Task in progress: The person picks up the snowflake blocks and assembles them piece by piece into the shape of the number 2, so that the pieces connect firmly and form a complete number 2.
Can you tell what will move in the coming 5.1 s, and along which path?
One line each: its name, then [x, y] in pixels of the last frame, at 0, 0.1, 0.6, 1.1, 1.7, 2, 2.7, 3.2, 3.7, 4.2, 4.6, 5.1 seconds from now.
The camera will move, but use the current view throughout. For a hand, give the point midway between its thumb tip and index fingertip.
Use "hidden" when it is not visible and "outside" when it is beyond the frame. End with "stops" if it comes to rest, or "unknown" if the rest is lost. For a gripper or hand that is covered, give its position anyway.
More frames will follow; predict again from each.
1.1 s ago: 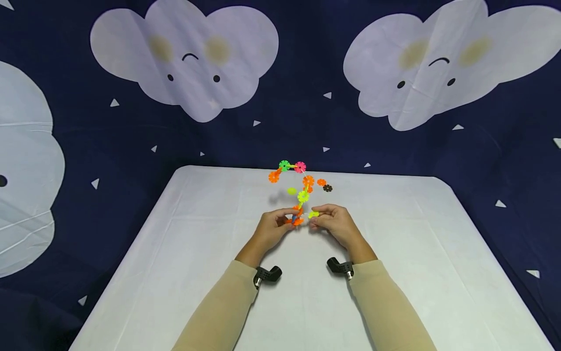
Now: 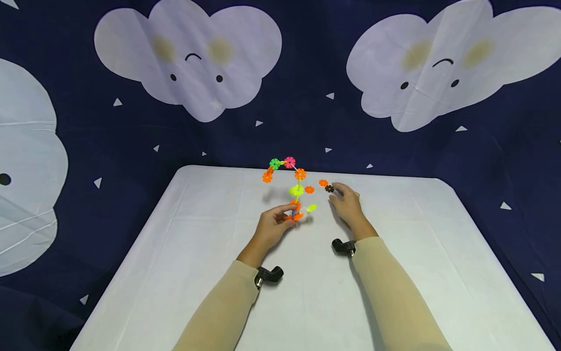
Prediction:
dark brown snowflake block: [330, 188] [329, 189] [329, 194] [337, 198] [331, 203] [327, 205] [322, 206] [320, 207] [320, 208] [319, 209] [319, 214] [318, 210]
right hand: [333, 189] [331, 188] [328, 193] [334, 197] [330, 203] [327, 205] [324, 206] stops

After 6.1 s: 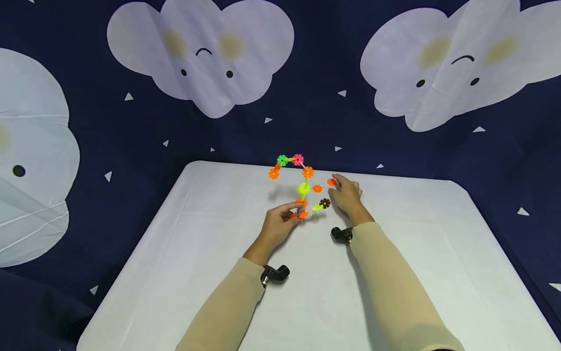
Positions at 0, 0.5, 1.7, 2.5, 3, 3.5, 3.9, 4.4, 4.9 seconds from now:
multicolored snowflake block chain: [305, 188] [306, 189] [307, 189] [307, 191] [312, 193] [317, 197] [302, 186] [293, 181] [295, 182]
dark brown snowflake block: [324, 203] [325, 204] [325, 204] [326, 207] [325, 210] [326, 215] [318, 197] stops
orange snowflake block: [332, 182] [334, 189] [333, 200] [334, 205] [332, 210] [333, 216] [325, 195] [321, 187] [323, 190]
orange snowflake block: [317, 189] [317, 189] [317, 189] [317, 189] [317, 189] [317, 189] [317, 189] [315, 197] [313, 204]
left hand: [304, 213] [304, 213] [304, 213] [305, 214] [304, 215] [305, 217] [298, 207] stops
right hand: [333, 182] [330, 189] [334, 200] [336, 207] [334, 212] [334, 217] [336, 197] [319, 191] [314, 205]

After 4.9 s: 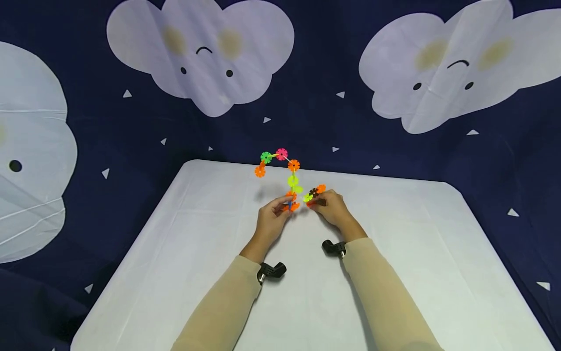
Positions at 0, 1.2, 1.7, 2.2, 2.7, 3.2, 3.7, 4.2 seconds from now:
multicolored snowflake block chain: [293, 181] [301, 186] [302, 187] [303, 189] [304, 189] [305, 189] [297, 182] [279, 176]
dark brown snowflake block: [314, 193] [318, 201] [319, 203] [320, 206] [321, 206] [323, 206] [317, 195] [302, 184]
orange snowflake block: [321, 189] [326, 198] [327, 200] [328, 203] [329, 205] [331, 204] [325, 191] [310, 180]
orange snowflake block: [310, 204] [338, 196] [338, 197] [335, 200] [337, 201] [338, 201] [332, 187] [316, 175]
right hand: [312, 205] [339, 196] [339, 196] [337, 198] [338, 200] [339, 198] [343, 189] [302, 196]

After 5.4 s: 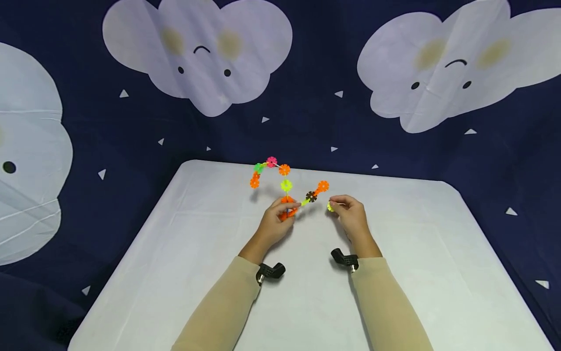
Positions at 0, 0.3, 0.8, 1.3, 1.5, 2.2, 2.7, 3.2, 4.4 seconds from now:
dark brown snowflake block: [311, 196] [313, 202] [310, 210] stops
orange snowflake block: [318, 191] [321, 198] [318, 207] [316, 205] [316, 205] [316, 207] stops
orange snowflake block: [323, 186] [327, 193] [325, 204] [323, 202] [323, 202] [324, 204] [325, 208] stops

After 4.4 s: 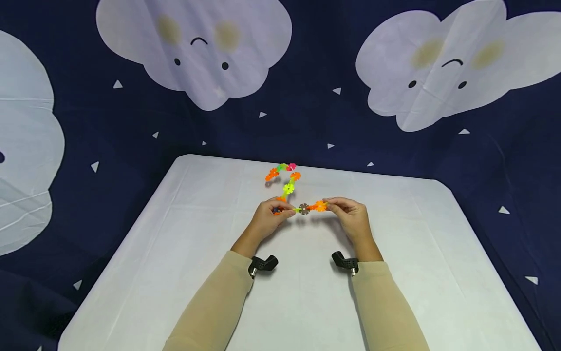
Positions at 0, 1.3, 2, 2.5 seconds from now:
multicolored snowflake block chain: [288, 188] [292, 204] stops
dark brown snowflake block: [304, 209] [302, 220] [295, 221] [294, 222]
orange snowflake block: [313, 207] [310, 218] [303, 222] [302, 222]
orange snowflake block: [321, 206] [317, 216] [310, 223] [310, 224]
right hand: [329, 203] [326, 213] [319, 221] [318, 222]

